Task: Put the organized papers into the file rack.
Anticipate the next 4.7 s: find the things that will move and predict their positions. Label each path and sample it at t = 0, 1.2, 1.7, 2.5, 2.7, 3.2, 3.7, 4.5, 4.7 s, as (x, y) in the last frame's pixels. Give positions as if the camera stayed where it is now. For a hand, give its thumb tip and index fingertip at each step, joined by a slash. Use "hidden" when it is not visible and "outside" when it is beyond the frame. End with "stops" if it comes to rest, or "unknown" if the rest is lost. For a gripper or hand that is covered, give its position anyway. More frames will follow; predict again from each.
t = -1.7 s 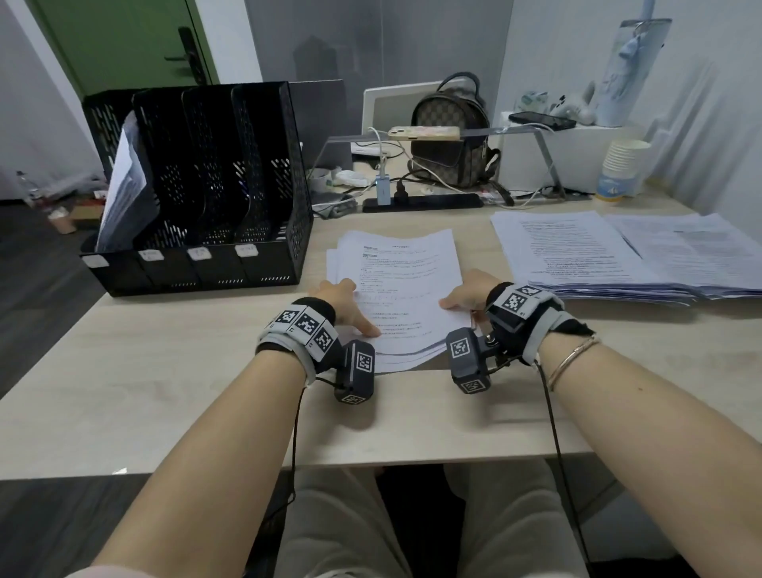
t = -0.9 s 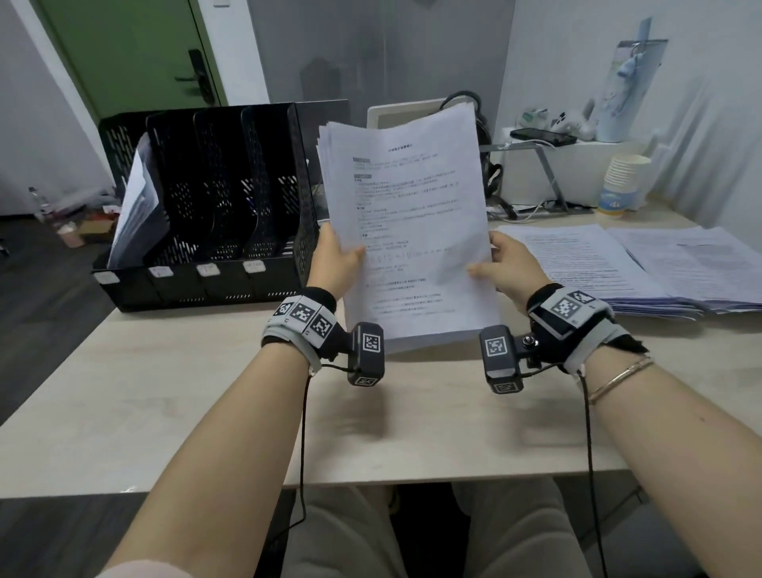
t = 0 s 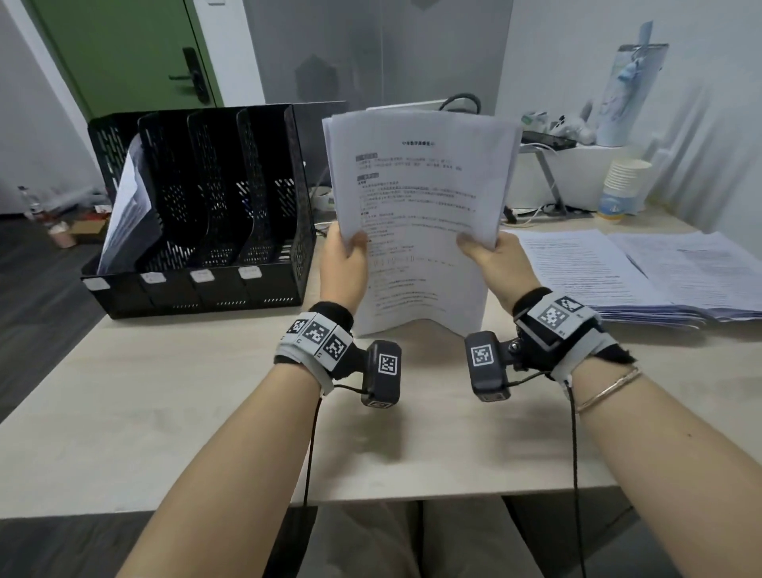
stack of printed papers with title: (419, 220) (424, 229) (428, 229) (431, 208) (410, 203) (403, 264) (402, 240) (413, 155) (413, 221)
left hand: (362, 231)/(361, 220) (368, 272)/(358, 258) (376, 284)/(366, 263) (364, 203)/(358, 203) (346, 173)/(339, 176) (413, 214)/(408, 216) (389, 181)/(388, 190) (355, 176)/(351, 170) (355, 233)/(350, 221)
right hand: (460, 233)/(453, 229) (460, 238)/(462, 232) (468, 245)/(465, 237) (464, 231)/(465, 217) (484, 202)/(510, 170) (464, 265)/(466, 249) (468, 246)/(484, 233) (460, 201)/(465, 186) (448, 257)/(453, 242)

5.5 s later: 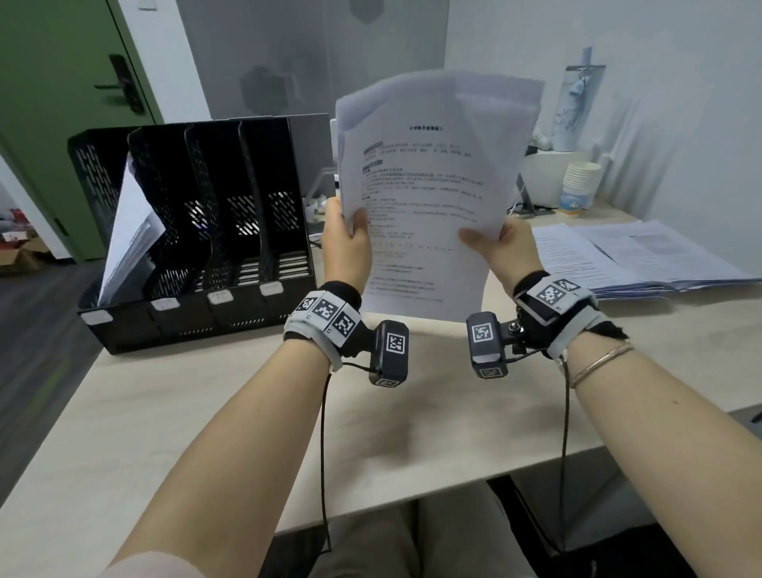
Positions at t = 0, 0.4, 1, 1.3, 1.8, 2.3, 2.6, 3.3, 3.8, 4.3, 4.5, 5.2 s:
stack of printed papers with title: (429, 200) (429, 226) (427, 239) (416, 223) (345, 210) (123, 151) (111, 158) (163, 160) (199, 202) (189, 201) (193, 233) (193, 233)
left hand: (360, 211)/(359, 206) (379, 236)/(377, 235) (386, 266)/(384, 260) (365, 261)/(364, 251) (306, 250)/(314, 266) (84, 187)/(111, 213) (78, 199)/(95, 219) (123, 212)/(121, 214) (172, 262)/(158, 254) (222, 228)/(198, 218) (293, 214)/(273, 200) (492, 238)/(476, 221)
right hand: (463, 231)/(462, 225) (458, 266)/(454, 255) (463, 293)/(460, 283) (473, 263)/(470, 253) (415, 225)/(416, 208) (214, 273)/(215, 246) (185, 308)/(186, 273) (204, 313)/(200, 274) (224, 305)/(222, 271) (271, 278)/(268, 243) (334, 259)/(330, 230) (555, 251)/(552, 235)

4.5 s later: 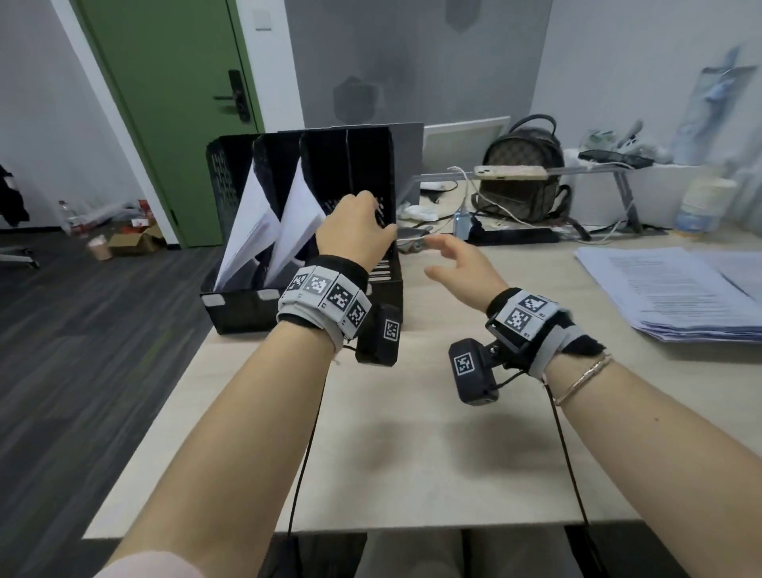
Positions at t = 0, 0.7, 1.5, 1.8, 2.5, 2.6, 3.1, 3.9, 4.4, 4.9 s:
thick stack of densely printed papers: (673, 292) (673, 292) (678, 294) (679, 299) (573, 303) (559, 304) (519, 313) (521, 324) (516, 328) (539, 258)
stack of two-column printed papers: (741, 272) (741, 272) (741, 272) (741, 272) outside outside (760, 298) outside stops
left hand: (392, 220)/(373, 206) (599, 257)/(579, 238) (669, 324)/(640, 300) (660, 336)/(654, 317) (526, 331)/(532, 324) (511, 333)/(518, 326) (464, 345)/(472, 335) (491, 354)/(463, 346) (473, 342)/(453, 327) (464, 288)/(464, 268)
right hand: (427, 267)/(424, 238) (676, 277)/(672, 260) outside outside (684, 349)/(680, 331) (666, 350)/(661, 333) (662, 325)/(649, 312) (593, 382)/(609, 362) (581, 392)/(592, 353) (595, 285)/(601, 288)

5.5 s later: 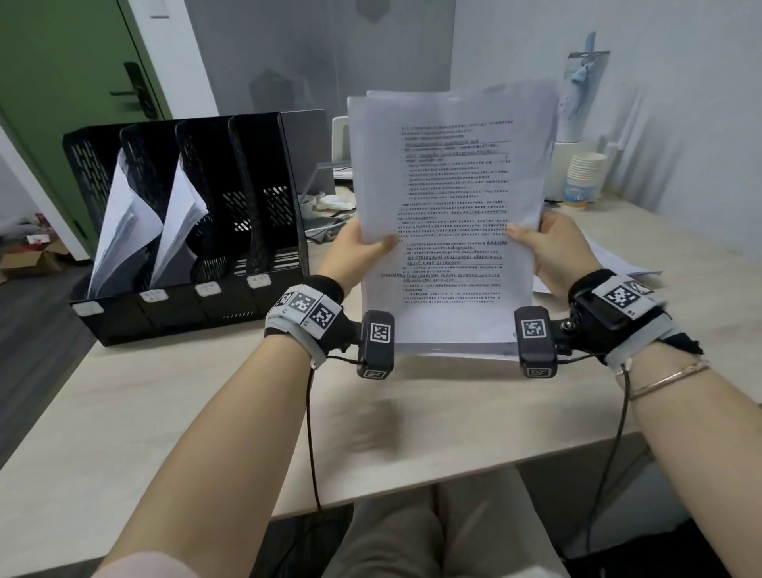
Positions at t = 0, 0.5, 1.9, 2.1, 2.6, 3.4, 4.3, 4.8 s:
thick stack of densely printed papers: (450, 220) (436, 216) (444, 218) (444, 223) (436, 222) (436, 266) (436, 284) (488, 186)
left hand: (395, 236)/(391, 218) (380, 222)/(372, 209) (377, 256)/(373, 234) (377, 277)/(377, 246) (382, 257)/(383, 249) (410, 210)/(409, 215) (421, 221)/(422, 220) (407, 185)/(409, 190)
right hand: (506, 230)/(497, 216) (457, 252)/(455, 223) (489, 233)/(483, 212) (494, 251)/(494, 217) (480, 255)/(472, 235) (499, 271)/(498, 254) (516, 256)/(511, 244) (506, 238)/(506, 225)

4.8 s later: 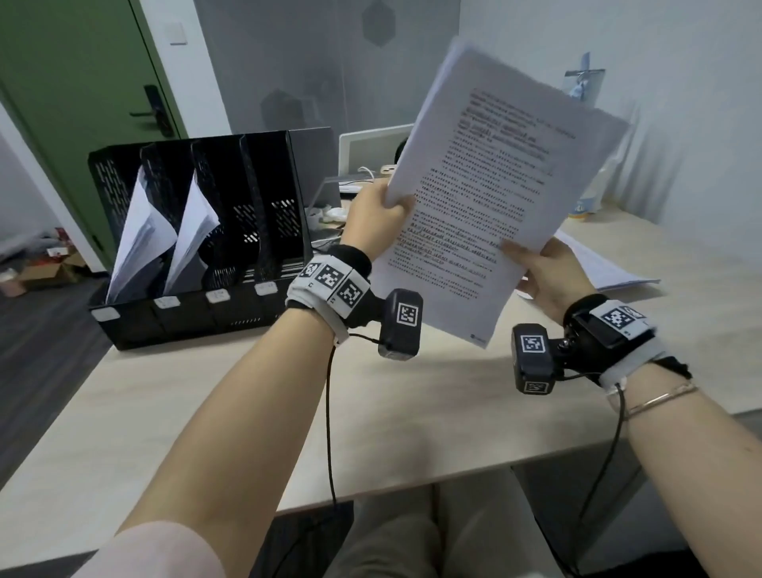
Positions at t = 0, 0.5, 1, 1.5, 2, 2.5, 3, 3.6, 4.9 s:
thick stack of densely printed papers: (482, 197) (430, 233) (439, 232) (436, 235) (436, 216) (416, 232) (287, 198) (170, 150) (247, 196)
left hand: (405, 197)/(408, 201) (391, 255)/(386, 245) (402, 256)/(389, 253) (393, 272)/(385, 265) (394, 259)/(392, 248) (370, 246)/(372, 270) (258, 209)/(274, 234) (147, 169)/(168, 194) (235, 243)/(225, 244)
right hand: (501, 246)/(501, 233) (462, 280)/(453, 261) (462, 282)/(460, 267) (463, 286)/(465, 272) (492, 258)/(488, 249) (469, 253)/(460, 238) (303, 273)/(321, 226) (237, 266)/(231, 262) (269, 282)/(260, 261)

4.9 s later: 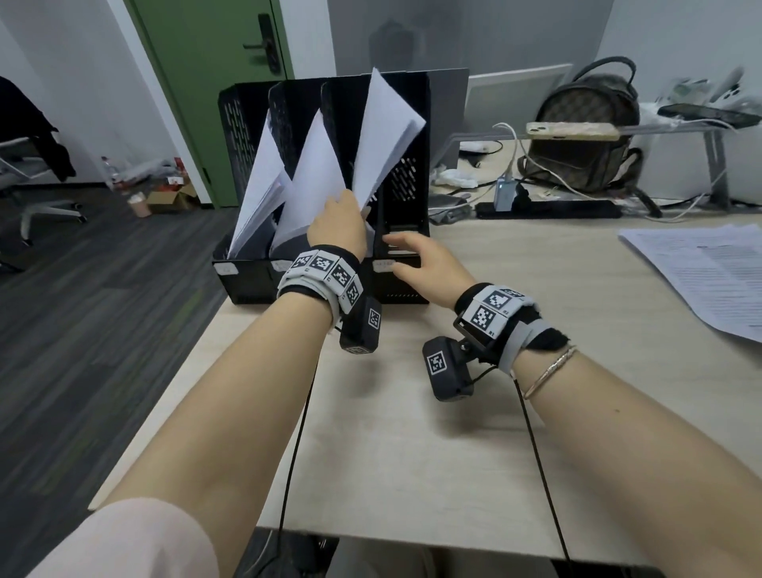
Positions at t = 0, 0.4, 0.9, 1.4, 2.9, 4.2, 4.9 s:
thick stack of densely printed papers: (375, 155) (377, 169) (375, 188) stops
stack of two-column printed papers: (712, 274) (712, 274) (712, 274) (712, 274) (620, 304) (599, 201) (603, 218)
left hand: (358, 210)/(346, 209) (411, 211)/(369, 186) (556, 217)/(524, 193) (683, 257)/(662, 248) (586, 352)/(549, 307) (550, 217)/(543, 201) (561, 206)/(538, 210)
right hand: (393, 262)/(384, 235) (451, 252)/(438, 226) (597, 254)/(578, 232) outside (728, 365)/outside (697, 284)/(692, 258) (690, 252)/(686, 230)

